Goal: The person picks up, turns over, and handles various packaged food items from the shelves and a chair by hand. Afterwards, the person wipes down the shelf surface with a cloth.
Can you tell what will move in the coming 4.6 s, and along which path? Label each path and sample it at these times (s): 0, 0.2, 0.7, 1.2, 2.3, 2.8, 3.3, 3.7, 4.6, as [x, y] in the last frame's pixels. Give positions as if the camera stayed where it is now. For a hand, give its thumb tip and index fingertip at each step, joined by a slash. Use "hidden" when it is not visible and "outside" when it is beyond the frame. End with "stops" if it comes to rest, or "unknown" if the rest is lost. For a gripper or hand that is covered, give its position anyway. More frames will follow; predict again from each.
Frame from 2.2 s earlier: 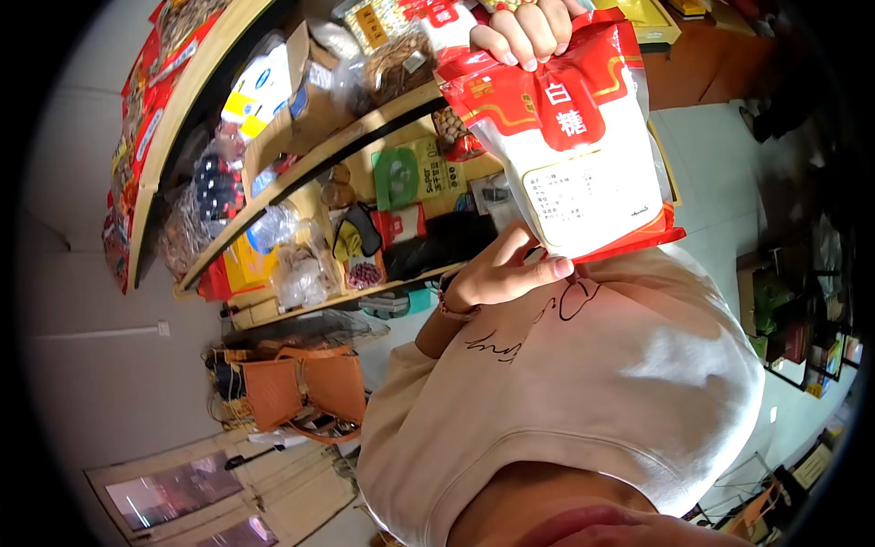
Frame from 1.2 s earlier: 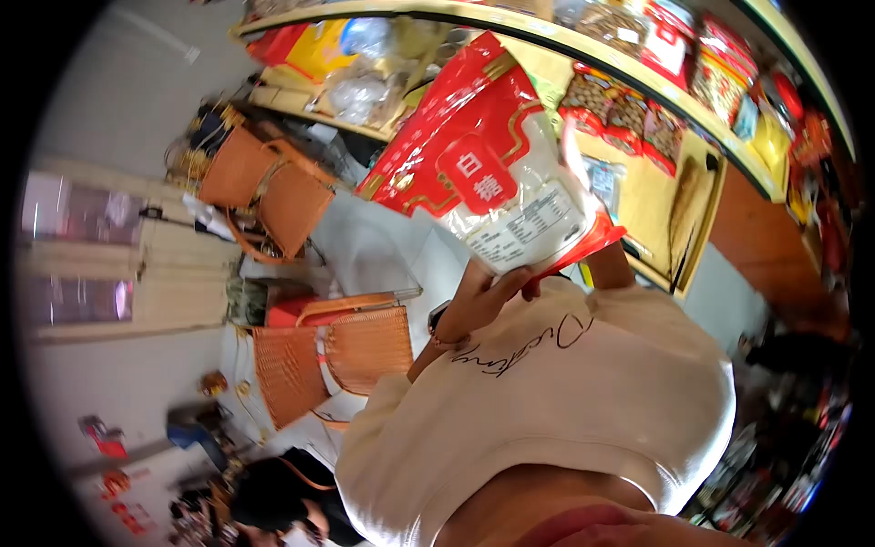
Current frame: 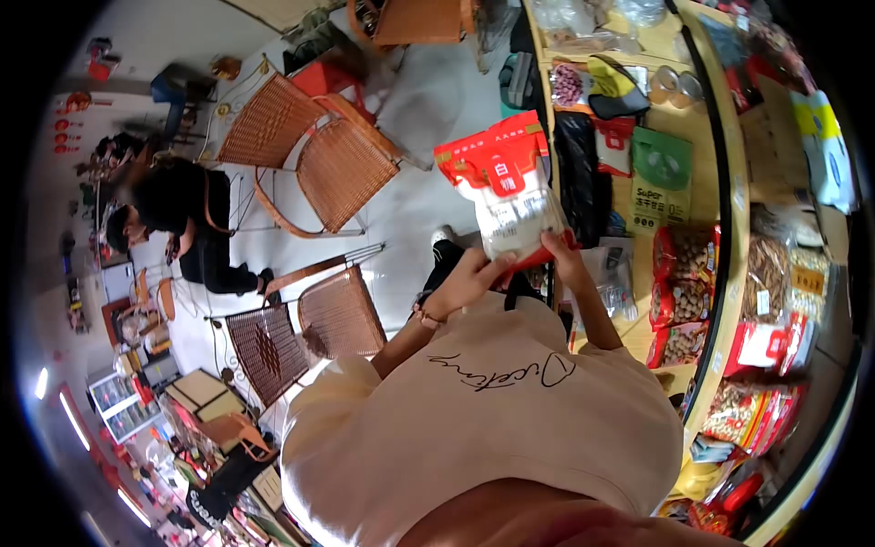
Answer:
red and white sugar bag: [509, 194] [482, 206] [412, 231] [385, 263] [306, 177] [299, 161] [301, 153] [301, 155] [307, 163]
left hand: [511, 256]/[506, 281] [497, 258]/[494, 284] [432, 256]/[439, 274] [397, 270]/[407, 283] [303, 187]/[324, 194] [313, 168]/[321, 167] [309, 160]/[314, 162] [301, 170]/[306, 171] [340, 141]/[344, 143]
right hand: [542, 235]/[536, 227] [524, 234]/[524, 233] [450, 237]/[450, 247] [406, 260]/[419, 273] [327, 197]/[335, 193] [309, 184]/[308, 166] [313, 158]/[324, 155] [308, 166]/[321, 151] [413, 172]/[415, 176]

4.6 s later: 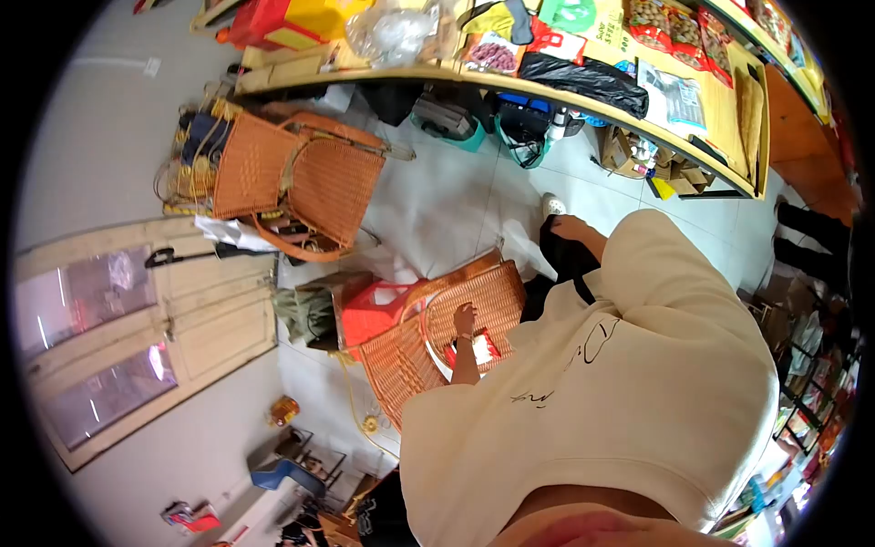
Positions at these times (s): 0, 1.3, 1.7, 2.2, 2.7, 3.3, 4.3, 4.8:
yellow and gray cloth: [498, 19] [501, 20] [445, 57] [476, 64] [525, 92] [549, 126] [588, 127] [581, 127]
cocoa ball snack bag: [492, 51] [492, 51] [492, 51] [492, 51] [499, 38] [503, 31] [555, 43] [553, 46]
left hand: [469, 305]/[472, 302] [434, 113]/[439, 117] [438, 59]/[453, 65] [473, 52]/[483, 57] [469, 54]/[465, 62] [475, 39]/[473, 45] [551, 82]/[557, 59] [556, 79]/[556, 61]
right hand: [554, 228]/[555, 229] [498, 46]/[498, 38] [439, 52]/[434, 64] [492, 51]/[488, 65] [530, 92]/[538, 94] [549, 126]/[560, 129] [589, 125]/[598, 129] [583, 124]/[591, 122]

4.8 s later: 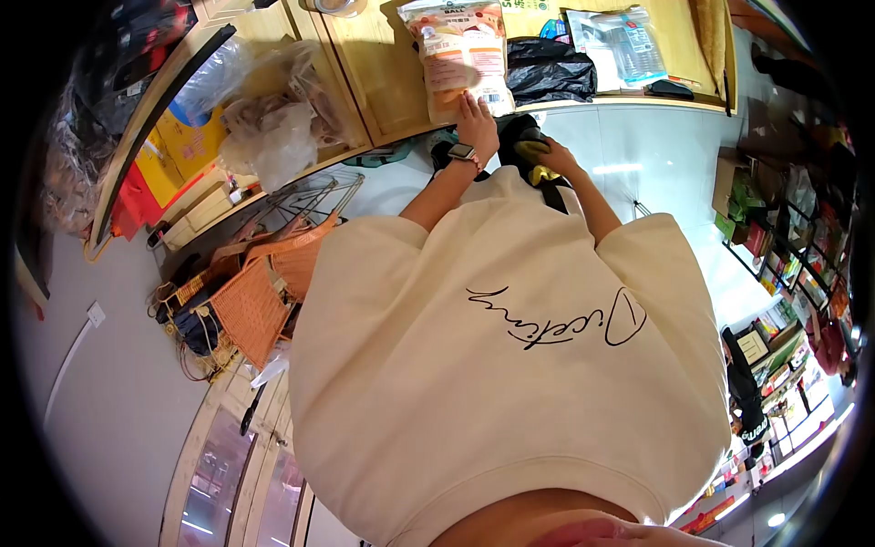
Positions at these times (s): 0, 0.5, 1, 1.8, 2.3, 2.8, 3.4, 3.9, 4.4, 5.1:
yellow and gray cloth: [535, 159] [533, 164] [534, 174] [503, 139] [500, 136] [452, 154] [495, 157] [586, 199] [586, 196] [543, 156]
cocoa ball snack bag: [461, 59] [455, 63] [450, 65] [452, 60] [448, 58] [406, 71] [358, 94] [369, 87] [382, 74] [382, 76]
left hand: [489, 124]/[480, 98] [508, 93]/[513, 99] [461, 97]/[456, 109] [454, 112]/[435, 101] [444, 111]/[430, 106] [413, 118]/[418, 119] [374, 130]/[341, 126] [384, 126]/[354, 112] [384, 112]/[371, 96] [397, 179]/[396, 165]
right hand: [536, 155]/[541, 138] [538, 164]/[541, 145] [538, 176]/[543, 159] [507, 129]/[509, 113] [503, 124]/[504, 107] [461, 169]/[438, 140] [487, 154]/[483, 138] [591, 195]/[590, 185] [595, 196]/[595, 184] [552, 147]/[552, 147]

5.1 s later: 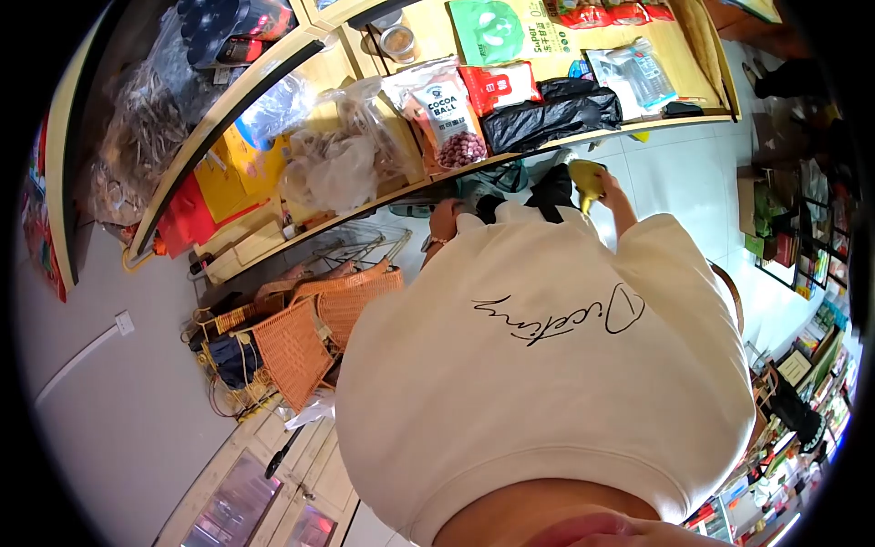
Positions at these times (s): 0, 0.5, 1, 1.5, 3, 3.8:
yellow and gray cloth: [587, 182] [533, 164] [599, 145] [682, 132] [428, 209] [605, 146]
left hand: [458, 207]/[456, 194] [450, 237]/[448, 233] [502, 211]/[498, 209] [600, 167]/[597, 169] [470, 288]/[470, 286] [511, 204]/[512, 204]
right hand: [593, 171]/[592, 173] [540, 151]/[541, 150] [611, 139]/[609, 137] [684, 128]/[684, 124] [426, 202]/[420, 193] [620, 142]/[614, 141]

